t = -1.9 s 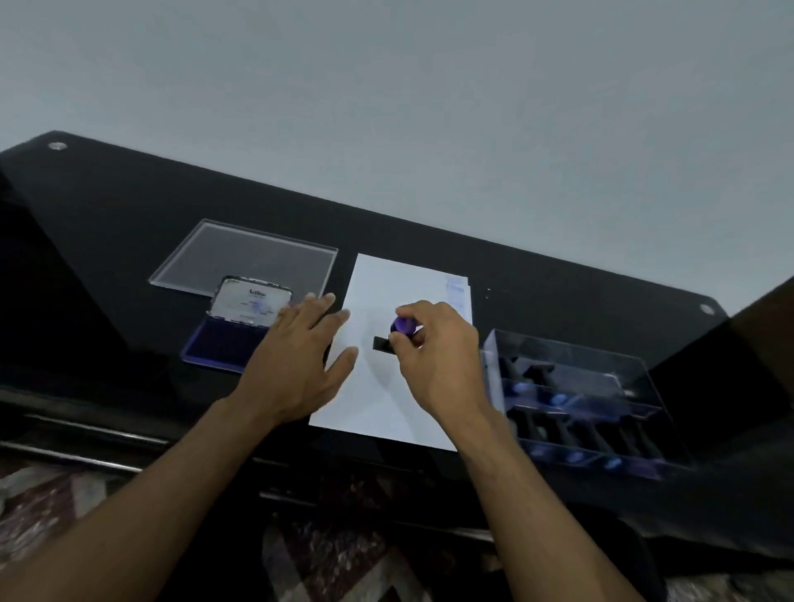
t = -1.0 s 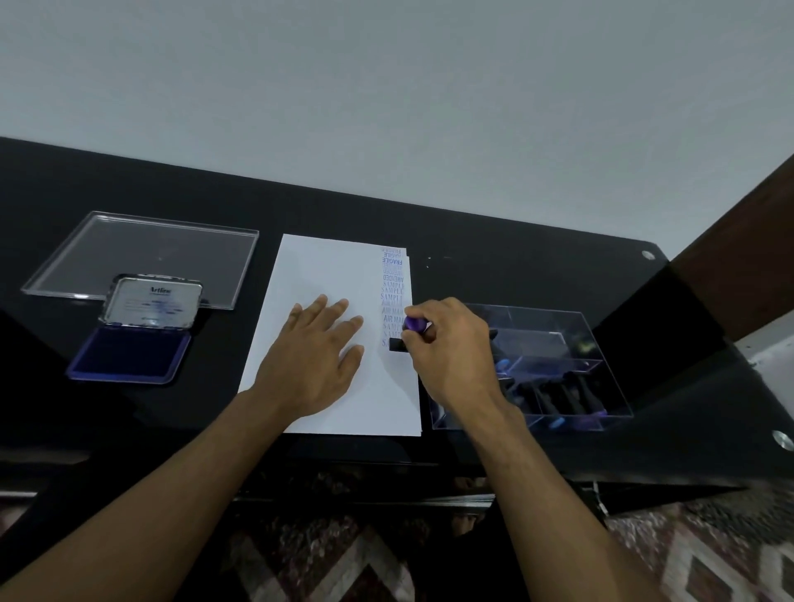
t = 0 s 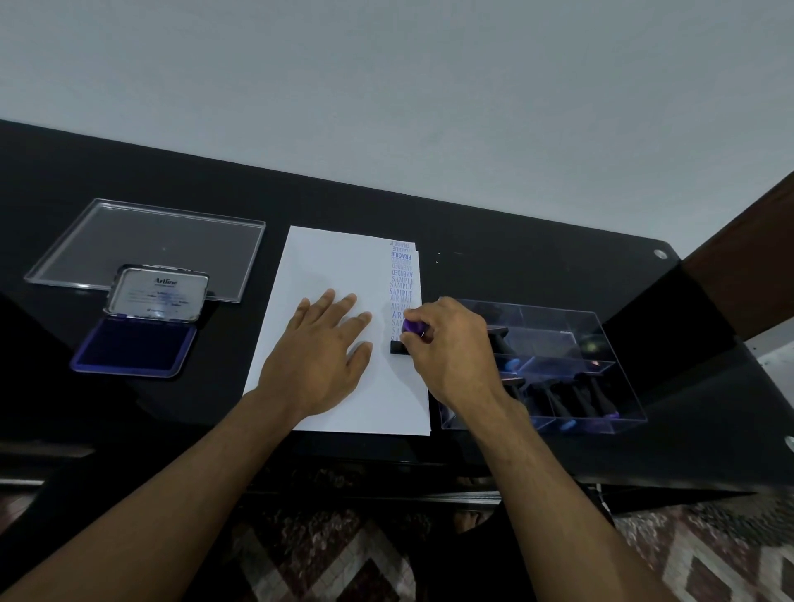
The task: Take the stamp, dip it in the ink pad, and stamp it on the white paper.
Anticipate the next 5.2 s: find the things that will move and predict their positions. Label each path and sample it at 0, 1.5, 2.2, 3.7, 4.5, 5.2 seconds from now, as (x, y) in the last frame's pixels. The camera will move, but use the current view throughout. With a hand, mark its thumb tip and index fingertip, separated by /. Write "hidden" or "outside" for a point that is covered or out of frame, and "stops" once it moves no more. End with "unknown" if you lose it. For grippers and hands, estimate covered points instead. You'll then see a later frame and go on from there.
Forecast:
black stamp with purple cap: (409, 334) (408, 336) (409, 335) (450, 316) (397, 308) (157, 310)
left hand: (367, 341)/(365, 314) (366, 340)/(365, 314) (368, 340)/(364, 315) (367, 341)/(364, 314) (332, 332)/(328, 299) (89, 362)/(70, 320)
right hand: (404, 327)/(407, 308) (406, 325)/(407, 315) (403, 327)/(408, 309) (464, 308)/(471, 296) (413, 297)/(417, 285) (164, 298)/(165, 285)

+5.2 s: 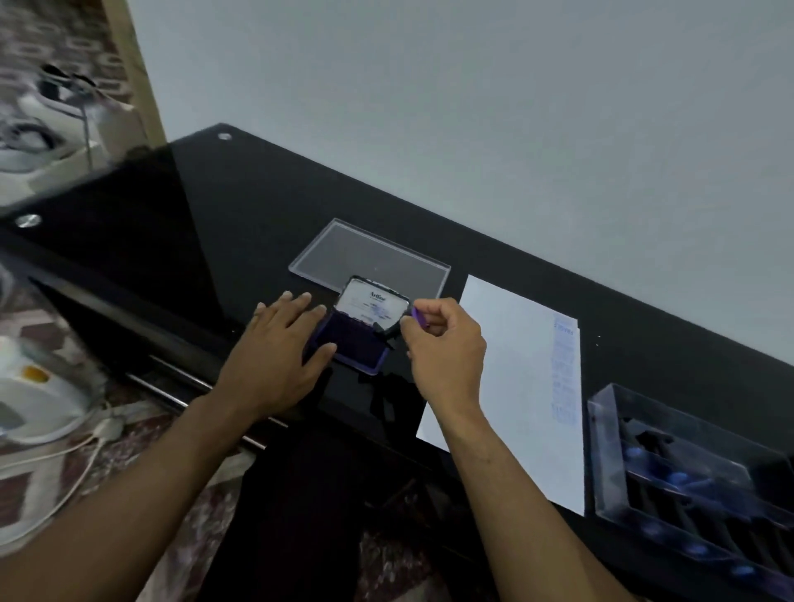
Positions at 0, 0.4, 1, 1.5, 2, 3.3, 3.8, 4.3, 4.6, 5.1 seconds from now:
black stamp with purple cap: (402, 324) (361, 315) (356, 320) (356, 321) (356, 319) (381, 315) (515, 366) (606, 413) (604, 419) (589, 418)
left hand: (331, 345)/(319, 308) (312, 344)/(301, 306) (315, 346)/(304, 312) (314, 346)/(303, 312) (315, 346)/(303, 312) (326, 339)/(314, 299) (467, 374)/(458, 335) (541, 408)/(533, 365) (540, 411)/(528, 371) (537, 409)/(526, 374)
right hand: (409, 317)/(414, 307) (356, 314)/(361, 295) (353, 319)/(357, 299) (352, 318)/(354, 303) (352, 315)/(355, 299) (375, 315)/(383, 291) (517, 360)/(523, 343) (608, 406)/(615, 390) (607, 412)/(611, 397) (590, 412)/(596, 392)

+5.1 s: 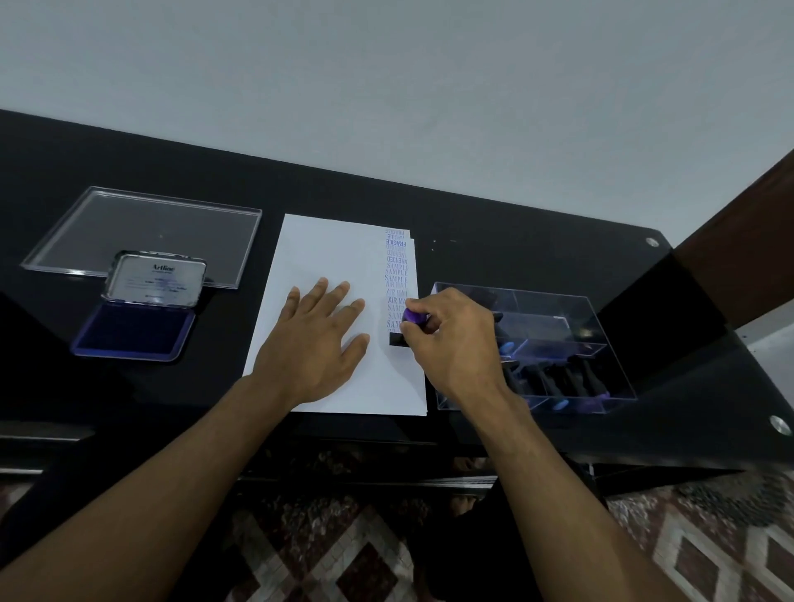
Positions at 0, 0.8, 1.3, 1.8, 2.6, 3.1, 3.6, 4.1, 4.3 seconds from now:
black stamp with purple cap: (409, 324) (407, 327) (407, 328) (408, 327) (407, 326) (458, 304) (451, 311) stops
right hand: (407, 318)/(413, 296) (401, 319)/(406, 301) (403, 324)/(410, 305) (402, 322)/(408, 301) (404, 320)/(408, 303) (476, 299)/(480, 288) (470, 300)/(476, 289) (465, 302)/(472, 291) (462, 302)/(469, 290)

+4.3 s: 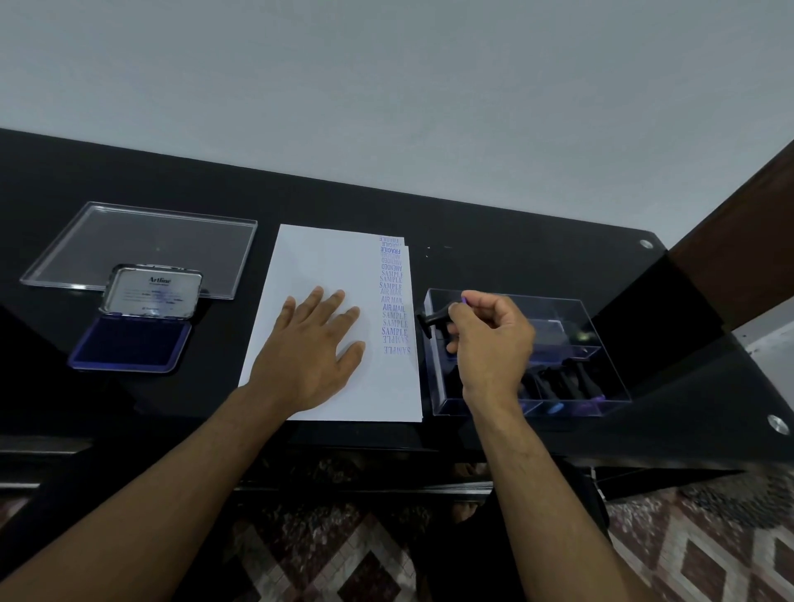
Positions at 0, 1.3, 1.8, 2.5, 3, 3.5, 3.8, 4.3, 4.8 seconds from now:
black stamp with purple cap: (442, 317) (131, 300) (98, 311) (107, 316) (107, 318) (109, 318) (115, 318) (212, 298) (361, 314)
left hand: (360, 340)/(354, 307) (53, 370)/(39, 327) (58, 378)/(52, 342) (61, 377)/(52, 341) (63, 376)/(51, 340) (62, 376)/(53, 340) (62, 375)/(52, 336) (177, 339)/(153, 294) (314, 340)/(304, 296)
right hand: (454, 307)/(460, 295) (129, 297)/(131, 279) (84, 314)/(86, 286) (95, 318)/(100, 295) (96, 322)/(102, 298) (96, 320)/(103, 297) (102, 322)/(108, 295) (204, 301)/(208, 275) (360, 313)/(365, 291)

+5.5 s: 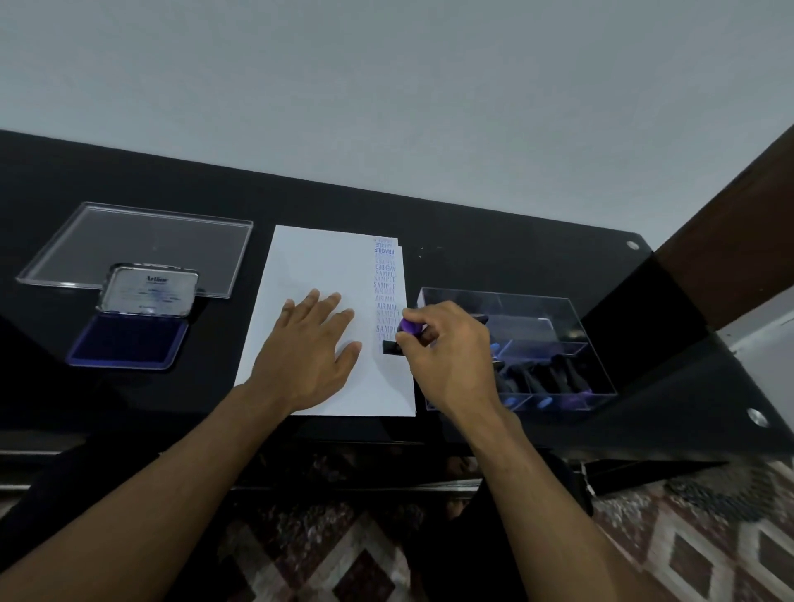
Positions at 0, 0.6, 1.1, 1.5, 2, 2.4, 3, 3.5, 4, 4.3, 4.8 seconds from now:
black stamp with purple cap: (403, 333) (394, 338) (392, 339) (392, 340) (392, 339) (392, 339) (393, 339) (393, 339) (409, 329) (423, 325) (422, 326)
right hand: (400, 330)/(406, 309) (394, 332)/(399, 313) (389, 335)/(395, 315) (390, 331)/(392, 320) (393, 330)/(394, 324) (392, 330)/(394, 324) (392, 331)/(394, 324) (394, 330)/(395, 327) (415, 324)/(416, 310) (441, 315)/(444, 304) (438, 315)/(441, 304)

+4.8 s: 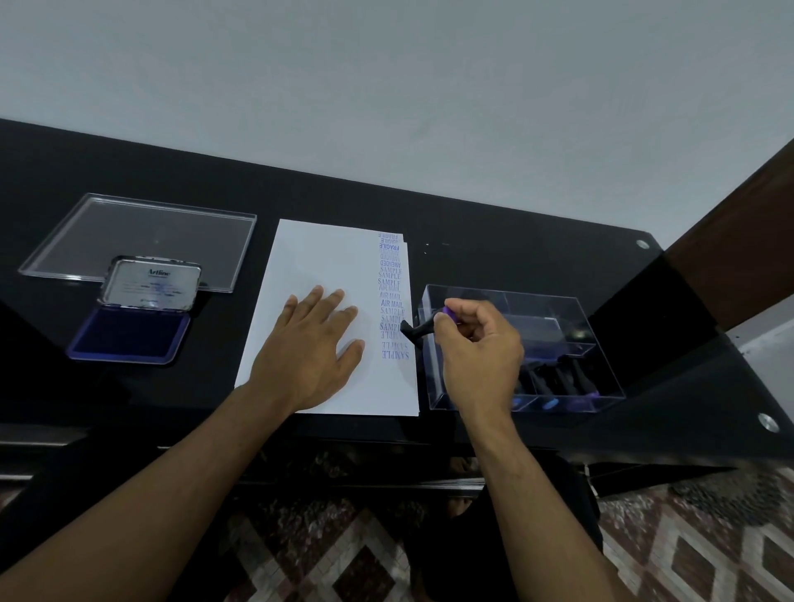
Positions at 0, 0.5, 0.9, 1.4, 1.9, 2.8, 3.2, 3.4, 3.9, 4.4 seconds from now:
black stamp with purple cap: (427, 325) (474, 311) (568, 320) (567, 323) (571, 327) (578, 336) stops
black stamp with blue cap: (491, 333) (491, 333) (491, 333) (491, 333) (491, 333) (491, 333) (482, 318) (490, 321) (499, 317) (479, 311)
left hand: (360, 338)/(352, 308) (402, 322)/(397, 283) (497, 321)/(491, 283) (516, 328)/(507, 295) (520, 328)/(504, 295) (468, 321)/(463, 283) (467, 319)/(460, 285) (466, 320)/(460, 286) (467, 321)/(459, 288) (429, 316)/(419, 280)
right hand: (443, 314)/(447, 303) (495, 301)/(498, 281) (558, 317)/(564, 302) (565, 326)/(566, 317) (561, 323)/(565, 326) (492, 318)/(496, 327) (480, 320)/(492, 351) (479, 319)/(484, 325) (504, 315)/(501, 296) (479, 307)/(477, 291)

